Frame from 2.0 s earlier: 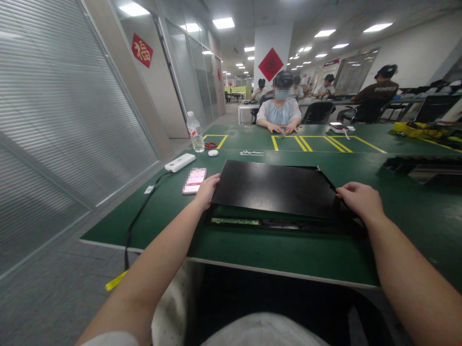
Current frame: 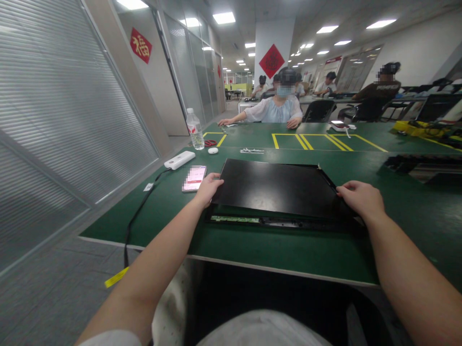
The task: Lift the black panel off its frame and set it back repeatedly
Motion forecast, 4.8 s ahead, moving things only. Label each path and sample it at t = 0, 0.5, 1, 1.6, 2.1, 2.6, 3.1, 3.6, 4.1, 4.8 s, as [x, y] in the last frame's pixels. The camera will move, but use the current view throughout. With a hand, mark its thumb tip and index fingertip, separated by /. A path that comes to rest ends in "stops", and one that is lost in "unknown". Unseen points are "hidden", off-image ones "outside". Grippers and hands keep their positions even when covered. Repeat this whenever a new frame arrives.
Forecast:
left hand: [225, 182]/[223, 177] [224, 182]/[223, 177] [224, 182]/[223, 177] [225, 182]/[223, 177] [225, 182]/[223, 177] [226, 181]/[223, 178] [226, 188]/[223, 183] [225, 192]/[223, 187] stops

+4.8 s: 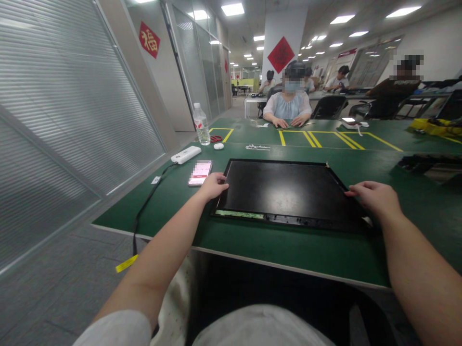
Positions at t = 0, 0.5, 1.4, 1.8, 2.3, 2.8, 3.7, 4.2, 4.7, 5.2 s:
left hand: [230, 187]/[230, 184] [228, 187]/[229, 177] [239, 211]/[246, 188] [235, 207]/[244, 186] [230, 210]/[240, 187] [230, 209]/[239, 187] [226, 184]/[227, 174] [220, 189]/[227, 177] [223, 179]/[222, 167] [225, 170]/[223, 164]

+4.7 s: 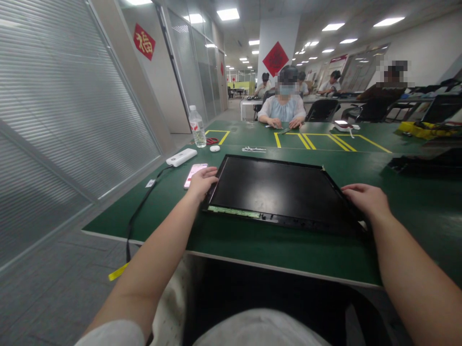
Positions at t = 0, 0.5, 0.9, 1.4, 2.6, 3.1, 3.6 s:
flat black panel: [279, 186] [277, 185] [278, 185] [276, 187] [275, 187] [278, 176] [278, 173]
left hand: [219, 182]/[218, 170] [222, 173]/[219, 167] [227, 173]/[219, 168] [226, 177]/[225, 176] [233, 184]/[226, 176] [230, 179]/[227, 168] [216, 165]/[217, 163]
right hand: [345, 193]/[343, 193] [343, 193]/[341, 193] [343, 193]/[340, 193] [342, 194]/[339, 193] [337, 193]/[336, 192] [336, 187]/[338, 189] [347, 177]/[345, 173]

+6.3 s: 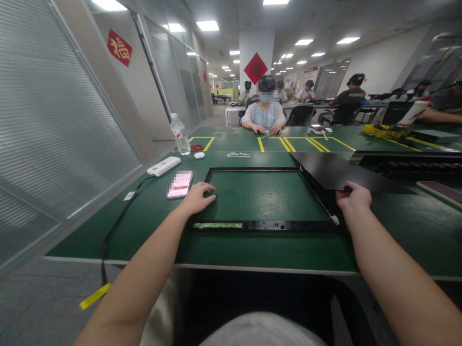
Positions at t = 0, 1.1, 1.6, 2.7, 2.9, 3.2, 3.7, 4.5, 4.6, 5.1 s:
flat black panel: [343, 173] [286, 173] [264, 183] [257, 183] [257, 184] [258, 185] [258, 185] stops
left hand: [216, 197]/[216, 194] [203, 175]/[204, 177] [202, 180]/[204, 175] [199, 181]/[201, 173] [200, 183]/[203, 175] [203, 184]/[204, 177] [205, 185]/[205, 179] [208, 188]/[209, 179] [208, 188]/[209, 181] [209, 190]/[209, 184]
right hand: [361, 173]/[351, 174] [339, 177]/[334, 171] unknown

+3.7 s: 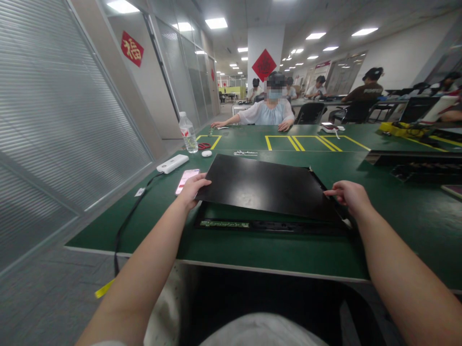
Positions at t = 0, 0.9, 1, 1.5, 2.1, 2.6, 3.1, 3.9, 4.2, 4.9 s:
left hand: [212, 184]/[211, 177] [214, 186]/[215, 178] [214, 186]/[216, 179] [215, 188]/[216, 182] [217, 189]/[216, 182] [220, 189]/[219, 180] stops
right hand: [331, 188]/[335, 187] [331, 186]/[331, 188] [331, 187]/[331, 189] [330, 187]/[329, 190] stops

